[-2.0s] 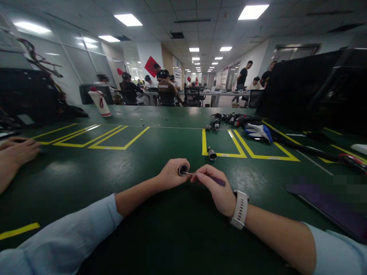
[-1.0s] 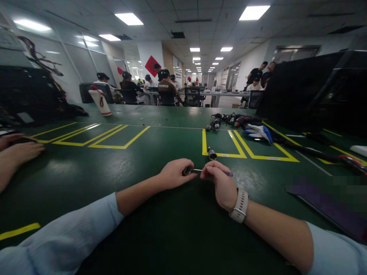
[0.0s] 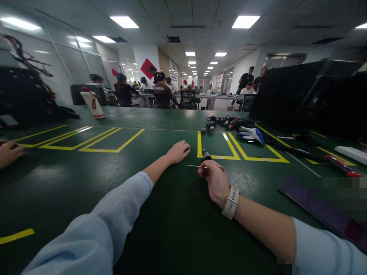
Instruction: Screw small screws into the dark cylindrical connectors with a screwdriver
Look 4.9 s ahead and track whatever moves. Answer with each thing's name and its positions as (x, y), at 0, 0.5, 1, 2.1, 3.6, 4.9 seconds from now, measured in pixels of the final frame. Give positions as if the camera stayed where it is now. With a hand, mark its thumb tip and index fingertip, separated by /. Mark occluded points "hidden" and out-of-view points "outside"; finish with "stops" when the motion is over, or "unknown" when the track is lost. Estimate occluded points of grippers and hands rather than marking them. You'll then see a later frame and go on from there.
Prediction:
purple-handled screwdriver: (206, 167) (206, 167) (201, 172) (202, 175) (201, 181) (196, 189)
dark cylindrical connector: (206, 156) (206, 156) (206, 156) (176, 188) (171, 170) (175, 176)
left hand: (190, 151)/(189, 152) (191, 153)/(191, 148) (208, 162)/(214, 153) (176, 196)/(185, 188) (169, 174)/(179, 166) (179, 176)/(179, 169)
right hand: (204, 164)/(202, 165) (204, 164)/(202, 165) (202, 167)/(201, 173) (201, 168)/(203, 175) (189, 172)/(192, 188) (184, 182)/(183, 191)

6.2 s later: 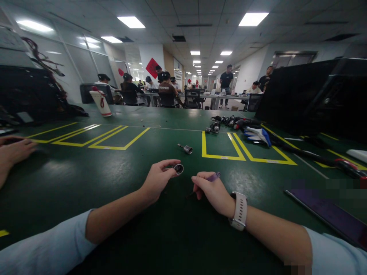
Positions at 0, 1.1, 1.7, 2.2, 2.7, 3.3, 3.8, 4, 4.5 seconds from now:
purple-handled screwdriver: (206, 182) (202, 184) (200, 188) (194, 187) (194, 187) (200, 182) stops
right hand: (191, 177)/(194, 192) (189, 180)/(188, 184) (187, 185)/(186, 189) (179, 185)/(174, 194) (180, 186)/(180, 204) (191, 175)/(183, 180) (190, 177)/(183, 179) (189, 179)/(182, 182) (189, 180)/(181, 183)

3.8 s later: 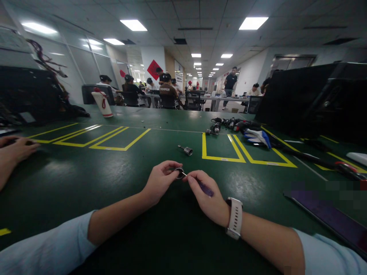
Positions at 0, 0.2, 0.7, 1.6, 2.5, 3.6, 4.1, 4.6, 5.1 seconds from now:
purple-handled screwdriver: (199, 185) (198, 184) (198, 186) (198, 187) (190, 180) (212, 156) (204, 169) (214, 168) (205, 173)
dark cylindrical connector: (188, 151) (188, 151) (188, 151) (188, 151) (188, 151) (191, 168) (185, 168) (179, 167) (178, 167)
dark cylindrical connector: (179, 173) (179, 173) (179, 173) (179, 173) (182, 170) (209, 155) (211, 158) stops
left hand: (181, 171)/(182, 166) (180, 171)/(182, 167) (180, 171)/(182, 166) (180, 172)/(183, 167) (184, 169)/(181, 156) (190, 173)/(196, 166) (187, 193)/(196, 192) (174, 178)/(189, 175) (180, 175)/(184, 161)
right hand: (190, 179)/(183, 181) (189, 180)/(182, 183) (189, 181)/(182, 184) (190, 181)/(182, 184) (185, 188)/(181, 175) (209, 160)/(207, 154) (196, 168)/(194, 167) (208, 159)/(208, 171) (194, 169)/(197, 182)

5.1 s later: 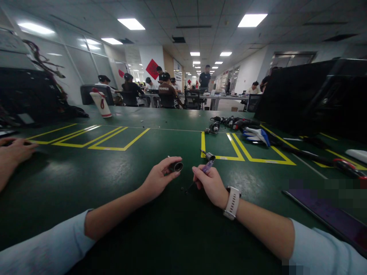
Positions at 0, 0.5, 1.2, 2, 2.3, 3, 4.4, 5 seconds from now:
purple-handled screwdriver: (203, 172) (205, 172) (196, 180) (195, 181) (203, 176) (202, 174) (195, 180) (202, 179)
right hand: (193, 168)/(195, 181) (199, 163)/(197, 176) (186, 178)/(183, 185) (186, 179)/(185, 187) (194, 168)/(198, 185) (197, 164)/(196, 176) (185, 179)/(180, 182) (192, 172)/(193, 186)

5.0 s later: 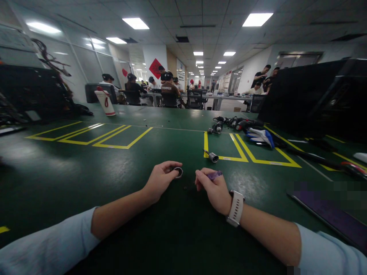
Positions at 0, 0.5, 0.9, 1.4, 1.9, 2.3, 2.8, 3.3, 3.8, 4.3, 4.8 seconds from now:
purple-handled screwdriver: (207, 179) (204, 179) (206, 178) (200, 182) (199, 183) (199, 184) (198, 183) (209, 164) (211, 154) (217, 156) (203, 185)
dark cylindrical connector: (178, 172) (180, 173) (180, 173) (181, 174) (180, 174) (181, 175) (181, 174) (175, 156) (200, 150) stops
dark cylindrical connector: (213, 157) (213, 157) (213, 157) (213, 157) (213, 157) (213, 157) (213, 157) (213, 157) (213, 154) (213, 156) (192, 194)
left hand: (182, 170)/(183, 164) (181, 175)/(183, 165) (182, 175)/(181, 165) (182, 174)/(183, 167) (182, 173)/(184, 167) (181, 173)/(184, 168) (180, 172)/(183, 168) (178, 156)/(178, 151) (203, 152)/(204, 143) (209, 171)/(211, 149) (194, 205)/(201, 179)
right hand: (196, 171)/(197, 186) (193, 172)/(197, 187) (198, 170)/(197, 184) (190, 179)/(188, 185) (190, 180)/(187, 186) (190, 182)/(187, 187) (189, 182)/(185, 185) (201, 160)/(196, 162) (210, 157)/(209, 153) (208, 156)/(211, 152) (193, 186)/(189, 184)

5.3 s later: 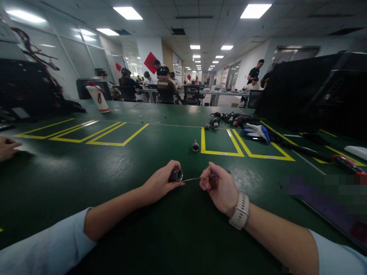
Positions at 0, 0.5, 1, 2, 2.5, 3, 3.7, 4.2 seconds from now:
purple-handled screwdriver: (203, 177) (197, 186) (198, 181) (197, 181) (194, 192) (197, 181) stops
dark cylindrical connector: (177, 176) (171, 179) stops
left hand: (183, 184)/(182, 173) (179, 182)/(175, 181) (177, 181)/(176, 183) stops
right hand: (209, 163)/(204, 176) (189, 187)/(185, 190) (192, 178)/(188, 181) (192, 178)/(188, 182) (186, 191)/(180, 195) (192, 177)/(187, 180) stops

